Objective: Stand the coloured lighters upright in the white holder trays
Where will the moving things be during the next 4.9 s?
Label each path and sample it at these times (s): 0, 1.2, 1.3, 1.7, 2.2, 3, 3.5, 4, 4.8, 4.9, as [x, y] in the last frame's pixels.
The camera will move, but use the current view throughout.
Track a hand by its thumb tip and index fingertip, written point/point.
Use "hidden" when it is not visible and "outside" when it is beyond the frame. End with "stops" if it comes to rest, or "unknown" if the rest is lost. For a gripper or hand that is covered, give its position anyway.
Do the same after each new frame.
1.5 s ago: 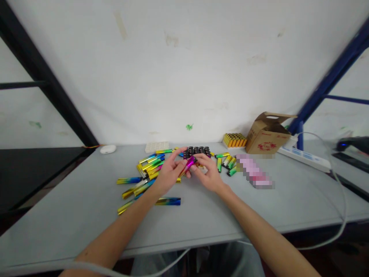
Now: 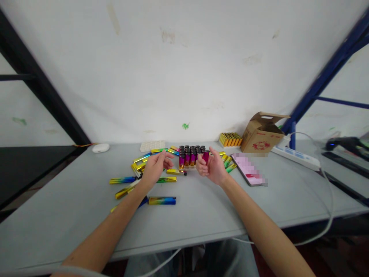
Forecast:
magenta and gold lighter: [205, 158] [206, 159] [205, 159] [202, 161] [200, 161] [192, 161] stops
left hand: [169, 150]/[173, 158] [168, 149]/[172, 160] [168, 149]/[172, 160] [169, 151]/[172, 159] [168, 153]/[171, 158] [169, 154]/[172, 159] [170, 156]/[173, 160] [169, 155]/[172, 158] [161, 157]/[161, 159] [162, 160]/[162, 162]
right hand: [208, 145]/[206, 163] [205, 150]/[206, 160] [204, 150]/[205, 161] [201, 153]/[202, 164] [203, 149]/[198, 161] [190, 164]/[190, 158] [190, 165]/[191, 157] [191, 164]/[186, 158] stops

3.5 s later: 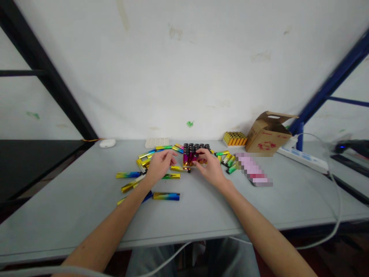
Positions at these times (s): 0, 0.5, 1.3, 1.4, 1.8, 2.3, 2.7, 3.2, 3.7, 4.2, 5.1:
magenta and gold lighter: hidden hidden [164, 162] [163, 162] [161, 162] [161, 162] [161, 163] [167, 152] [183, 162] [196, 162] [194, 162]
left hand: [175, 153]/[177, 157] [173, 152]/[177, 155] [165, 154]/[166, 155] [166, 157]/[166, 159] [166, 164]/[161, 164] [165, 162]/[162, 163] [164, 165]/[161, 165] [171, 155]/[169, 153] [187, 165]/[185, 160] [182, 155]/[182, 158] [178, 152]/[180, 158]
right hand: [194, 162]/[195, 154] [195, 161]/[190, 155] [196, 160]/[192, 155] [197, 159]/[192, 154] [197, 160]/[193, 153] [200, 158]/[197, 153] [200, 158]/[196, 154] [195, 164]/[190, 159] [182, 172]/[182, 172] [193, 162]/[192, 163] [195, 154]/[187, 157]

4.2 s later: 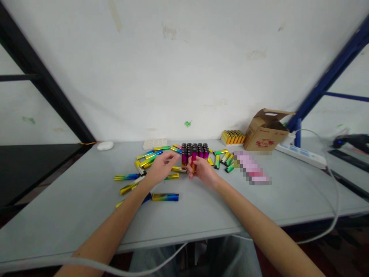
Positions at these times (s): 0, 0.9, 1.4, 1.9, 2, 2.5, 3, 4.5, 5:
magenta and gold lighter: [194, 162] [192, 161] [193, 161] [193, 160] [193, 160] [200, 155] [210, 156] [205, 158] [205, 159]
right hand: [191, 162]/[190, 163] [193, 154]/[185, 157] [191, 157]/[192, 160] [193, 154]/[189, 160] [194, 154]/[188, 159] [195, 157]/[196, 156] [215, 142]/[212, 160] [204, 149]/[206, 162] [204, 149]/[206, 162]

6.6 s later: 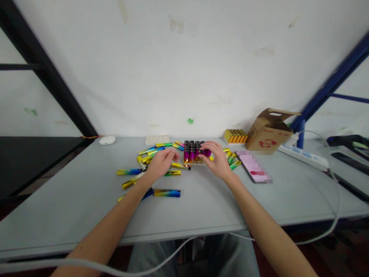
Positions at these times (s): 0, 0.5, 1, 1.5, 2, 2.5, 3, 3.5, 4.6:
magenta and gold lighter: [180, 143] [180, 143] [180, 143] [180, 143] [180, 143] [180, 143] [180, 143] [158, 140] [166, 151]
left hand: [177, 151]/[179, 159] [177, 151]/[179, 159] [183, 160]/[183, 153] [183, 163]/[182, 154] [185, 170]/[188, 159] [175, 144]/[178, 143] [181, 147]/[182, 150] [161, 141]/[160, 136] [174, 150]/[171, 150]
right hand: [200, 155]/[200, 150] [198, 156]/[199, 151] [213, 146]/[212, 138] [203, 150]/[203, 149] [208, 148]/[207, 147] [216, 151]/[212, 147] [215, 151]/[211, 148] [210, 163]/[206, 151] [201, 165]/[201, 155]

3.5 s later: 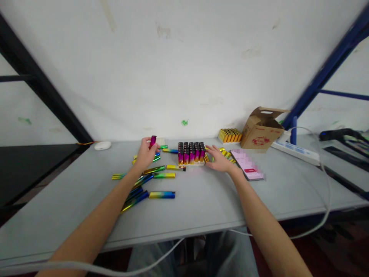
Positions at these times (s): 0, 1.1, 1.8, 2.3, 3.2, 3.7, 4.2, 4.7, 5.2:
white holder tray of magenta lighters: [191, 154] [185, 154] [182, 154] stops
magenta and gold lighter: [152, 144] [159, 154] [157, 154] [166, 158] [194, 157] [207, 151] [208, 152] [206, 154] [206, 155]
left hand: [156, 145]/[155, 139] [169, 153]/[166, 153] [166, 151]/[163, 152] [176, 158]/[176, 156] [193, 170]/[192, 175] [174, 153]/[176, 159] [166, 151]/[169, 155] [163, 152]/[167, 155] [163, 152]/[167, 155]
right hand: [206, 163]/[202, 152] [196, 166]/[196, 156] [193, 165]/[195, 155] [193, 156]/[191, 148] [196, 150]/[188, 152] [213, 138]/[206, 149] [211, 141]/[212, 158] [209, 144]/[210, 159] [208, 145]/[210, 158]

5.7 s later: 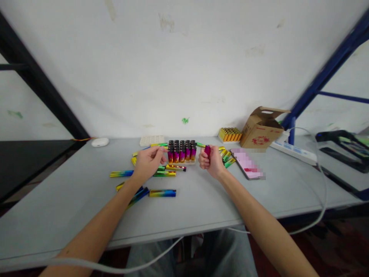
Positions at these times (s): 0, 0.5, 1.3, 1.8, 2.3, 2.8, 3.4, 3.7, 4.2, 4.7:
magenta and gold lighter: [207, 152] [204, 155] [204, 153] [203, 151] [199, 154] [193, 155] stops
left hand: [163, 150]/[167, 153] [162, 149]/[163, 149] [164, 150]/[165, 151] [167, 152]/[167, 150] [174, 161]/[174, 156] [172, 164]/[172, 157] [172, 163]/[173, 157] [173, 163]/[173, 157] [172, 162]/[173, 156] [170, 163]/[172, 160]
right hand: [206, 145]/[207, 155] [203, 148]/[204, 157] [208, 145]/[200, 153] [202, 147]/[193, 146] [192, 154]/[194, 145] [190, 159]/[190, 152] [191, 157]/[190, 152] [192, 156]/[189, 152] [194, 156]/[190, 147] [191, 164]/[194, 161]

